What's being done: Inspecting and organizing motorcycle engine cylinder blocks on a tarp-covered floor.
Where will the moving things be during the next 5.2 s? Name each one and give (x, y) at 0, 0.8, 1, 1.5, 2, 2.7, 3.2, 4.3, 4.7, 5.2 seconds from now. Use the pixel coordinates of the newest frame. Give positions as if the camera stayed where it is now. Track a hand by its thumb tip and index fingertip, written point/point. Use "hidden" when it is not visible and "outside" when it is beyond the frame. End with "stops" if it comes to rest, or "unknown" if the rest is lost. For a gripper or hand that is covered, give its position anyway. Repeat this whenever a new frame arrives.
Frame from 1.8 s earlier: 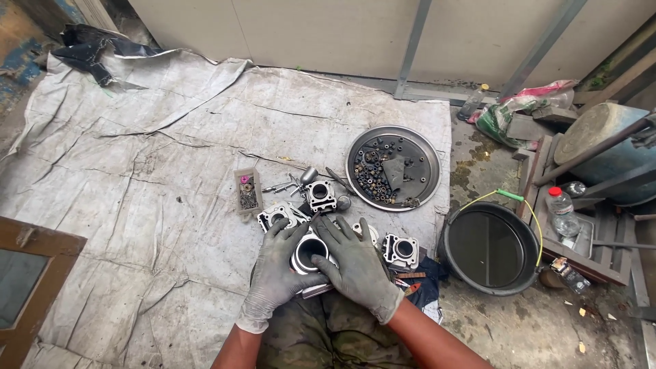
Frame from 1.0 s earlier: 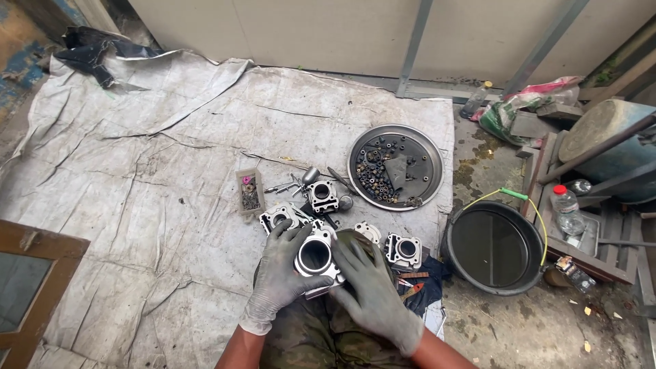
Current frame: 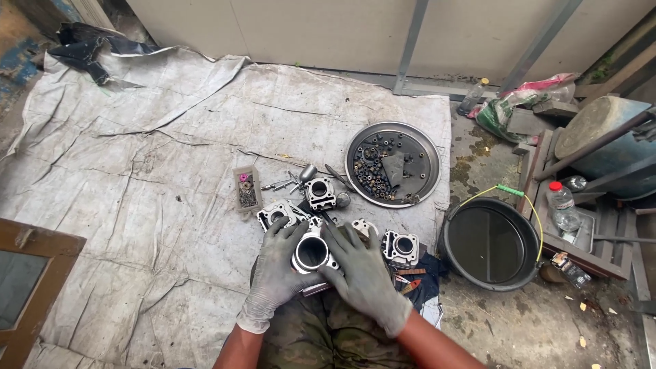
left hand: (326, 275)/(310, 223) (329, 277)/(309, 225) (328, 277)/(313, 221) (322, 264)/(265, 235) (300, 257)/(268, 230) stops
right hand: (317, 267)/(319, 225) (322, 300)/(326, 254) (317, 259)/(317, 219) (321, 255)/(315, 224) (314, 253)/(306, 226) (329, 279)/(322, 245) (326, 272)/(318, 240) (313, 257)/(312, 220) (321, 252)/(308, 227) (320, 242)/(310, 218)

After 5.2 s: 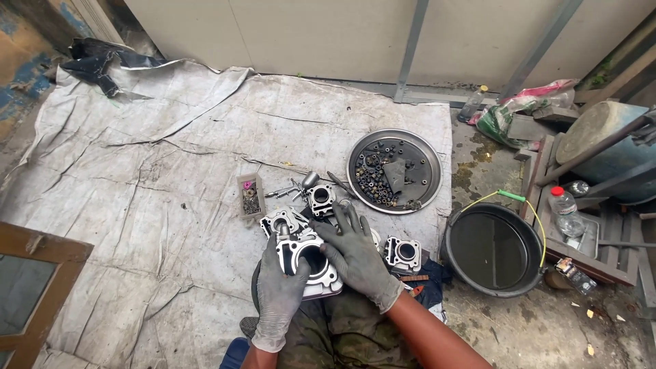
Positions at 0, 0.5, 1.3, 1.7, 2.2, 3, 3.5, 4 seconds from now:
small piece of dark sandpaper: (322, 230) (329, 230) (336, 258) (339, 272) (342, 265) hidden hidden hidden
left hand: (302, 262)/(274, 235) (302, 263)/(273, 234) (300, 264)/(271, 235) (300, 261)/(273, 233) (300, 257)/(268, 235) (301, 256)/(286, 223) stops
right hand: (320, 247)/(310, 223) (327, 247)/(318, 224) (331, 300)/(332, 261) (332, 309)/(334, 267) (344, 280)/(339, 261) (315, 312)/(327, 262) stops

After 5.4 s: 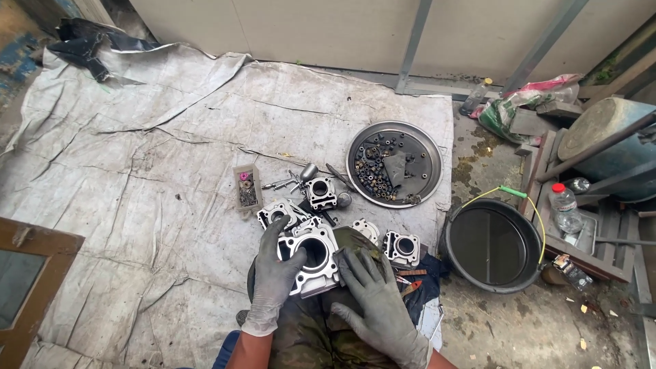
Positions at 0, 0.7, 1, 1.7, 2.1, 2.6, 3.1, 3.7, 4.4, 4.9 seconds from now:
silver engine cylinder block: (310, 257) (309, 256) (309, 257) (306, 254) (306, 254) (306, 256) (308, 260) (310, 262) (312, 275) (315, 263)
left hand: (299, 253)/(289, 218) (301, 253)/(281, 219) (301, 253)/(280, 220) (298, 251)/(276, 218) (298, 253)/(277, 219) (299, 253)/(280, 219) (301, 256)/(288, 219) (309, 257)/(302, 203) (316, 264)/(328, 229) (322, 253)/(307, 223)
right hand: (331, 305)/(335, 258) (305, 313)/(329, 258) (300, 328)/(325, 266) (304, 315)/(326, 255) (300, 315)/(326, 256) (309, 278)/(316, 222) (314, 263)/(307, 219) (317, 270)/(319, 232) (323, 312)/(329, 267) (330, 304)/(332, 259)

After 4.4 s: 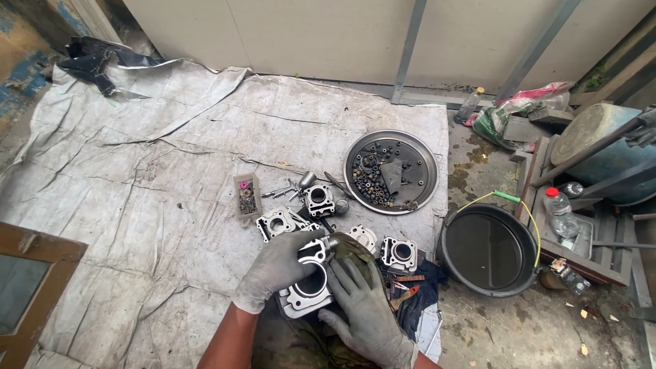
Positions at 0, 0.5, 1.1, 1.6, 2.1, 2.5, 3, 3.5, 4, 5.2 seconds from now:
silver engine cylinder block: (308, 277) (311, 265) stops
left hand: (312, 266)/(323, 232) (317, 255)/(303, 227) (310, 252)/(310, 224) stops
right hand: (318, 312)/(324, 268) (325, 304)/(327, 261) (311, 303)/(327, 253) (310, 261)/(320, 215) (304, 253)/(313, 212) (310, 252)/(315, 217) (336, 306)/(343, 267) (324, 305)/(329, 262) (325, 299)/(328, 266) (314, 272)/(318, 230)

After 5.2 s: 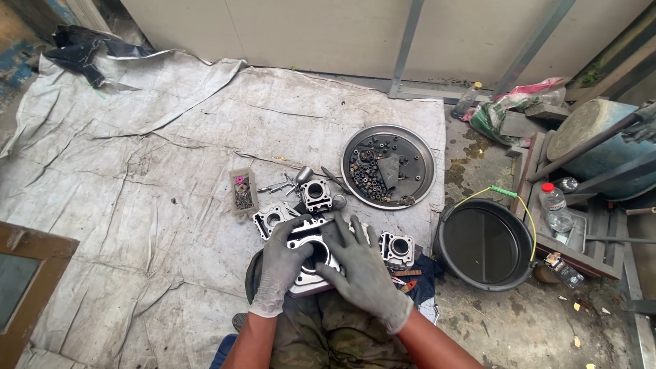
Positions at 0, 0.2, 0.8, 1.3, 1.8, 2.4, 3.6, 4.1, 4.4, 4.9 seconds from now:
right hand: (314, 268)/(317, 226) (313, 290)/(322, 245) (322, 268)/(320, 233) (314, 262)/(318, 227) (313, 265)/(318, 227) (351, 270)/(342, 253) (315, 285)/(325, 237) (323, 298)/(328, 253) (322, 286)/(327, 240) (370, 243)/(364, 232)

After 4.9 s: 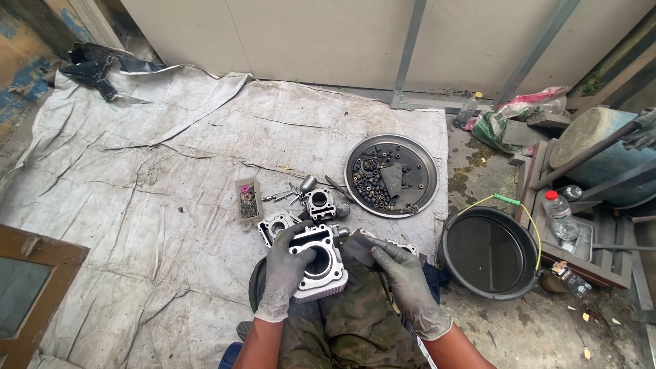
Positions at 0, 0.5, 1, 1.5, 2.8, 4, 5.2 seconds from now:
small piece of dark sandpaper: (358, 248) (322, 223) (325, 224) (328, 225) (364, 250) (334, 236) (344, 278)
left hand: (312, 253)/(310, 224) (313, 253)/(309, 222) (312, 254)/(309, 222) (315, 255)/(309, 225) (312, 251)/(299, 248) (315, 250)/(316, 233) (315, 252)/(314, 234)
right hand: (373, 250)/(366, 239) (320, 250)/(316, 218) (323, 247)/(320, 219) (327, 244)/(322, 220) (379, 267)/(373, 247) (328, 256)/(326, 228) (339, 310)/(338, 269)

